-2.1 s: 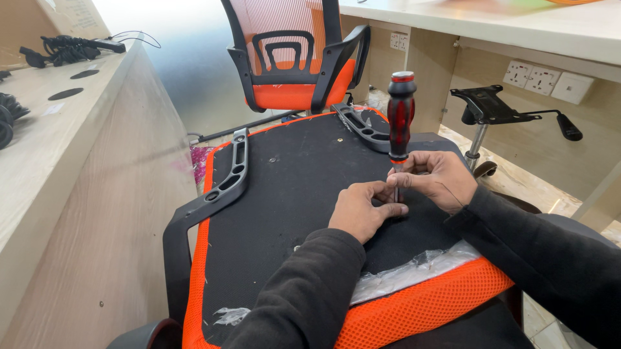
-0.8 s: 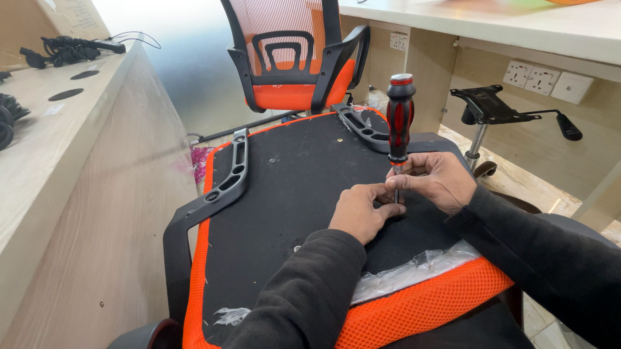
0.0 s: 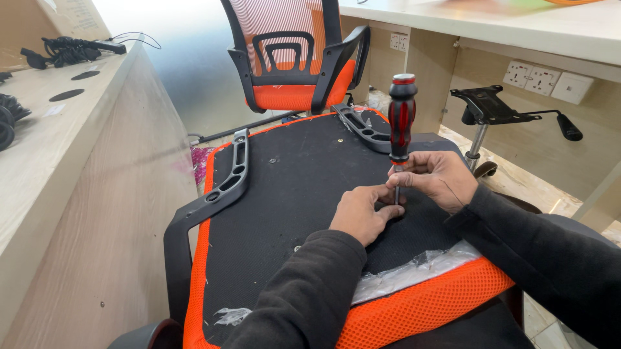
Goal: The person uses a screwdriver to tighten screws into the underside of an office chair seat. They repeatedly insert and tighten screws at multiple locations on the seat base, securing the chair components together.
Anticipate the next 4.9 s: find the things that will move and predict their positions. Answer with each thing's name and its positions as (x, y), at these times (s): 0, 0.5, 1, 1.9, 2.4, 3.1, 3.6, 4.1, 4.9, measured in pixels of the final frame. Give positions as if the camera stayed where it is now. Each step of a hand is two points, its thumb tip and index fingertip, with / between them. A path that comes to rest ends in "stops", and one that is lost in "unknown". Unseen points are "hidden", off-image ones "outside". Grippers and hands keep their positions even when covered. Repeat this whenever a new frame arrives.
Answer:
red and black screwdriver: (400, 140) (401, 140) (400, 141) (399, 142) (401, 139) (299, 141) (284, 176) (278, 180) (262, 182)
left hand: (401, 212)/(401, 202) (400, 211)/(402, 203) (398, 210)/(401, 204) (398, 210)/(400, 203) (400, 213)/(396, 201) (295, 255)/(297, 241) (289, 254)/(289, 244) (293, 253)/(294, 243) (302, 249)/(296, 242)
right hand: (397, 180)/(393, 176) (397, 181)/(391, 176) (396, 178)/(388, 175) (406, 159)/(389, 153) (398, 165)/(387, 151) (292, 166)/(285, 154) (282, 206)/(273, 190) (277, 210)/(269, 191) (279, 178)/(263, 198)

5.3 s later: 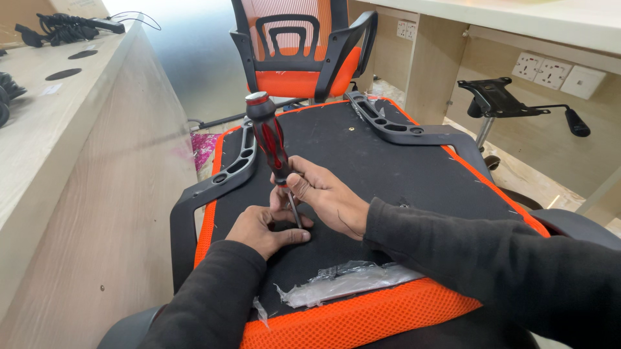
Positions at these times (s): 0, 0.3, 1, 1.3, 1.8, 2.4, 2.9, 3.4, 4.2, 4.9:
red and black screwdriver: (277, 160) (261, 168) (276, 162) (288, 156) (279, 161) (282, 159) (278, 161) (284, 160) (276, 159) (286, 156)
right hand: (290, 173)/(274, 183) (279, 211)/(275, 207) (283, 208)/(285, 203) (292, 198)/(287, 197) (291, 207)/(286, 202) (292, 201)/(287, 197) (291, 202)/(284, 200) (291, 204)/(287, 201) (288, 207)/(286, 203) (290, 204)/(291, 195)

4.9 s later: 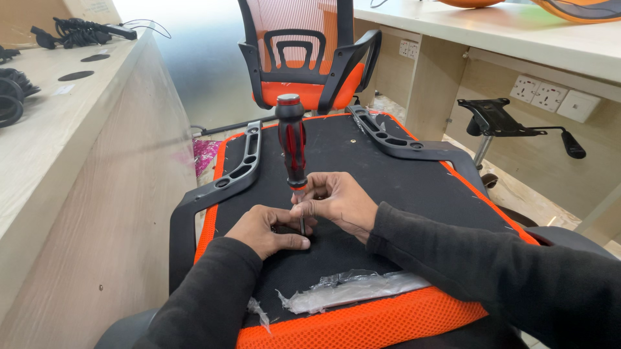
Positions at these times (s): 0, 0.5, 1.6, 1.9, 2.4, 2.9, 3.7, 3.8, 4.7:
red and black screwdriver: (295, 163) (284, 164) (281, 166) (277, 163) (296, 159) (280, 164) (272, 170) (269, 169) (279, 162)
left hand: (310, 244)/(314, 225) (309, 243)/(307, 233) (309, 244)/(302, 234) (311, 240)/(308, 232) (309, 246)/(305, 238) (309, 243)/(303, 233) (309, 246)/(304, 234) (308, 241)/(310, 231) (309, 240)/(305, 237)
right hand: (297, 211)/(298, 202) (292, 209)/(294, 200) (292, 210)/(292, 203) (291, 207)/(286, 207) (294, 203)/(297, 193) (292, 210)/(294, 201) (291, 212)/(289, 207) stops

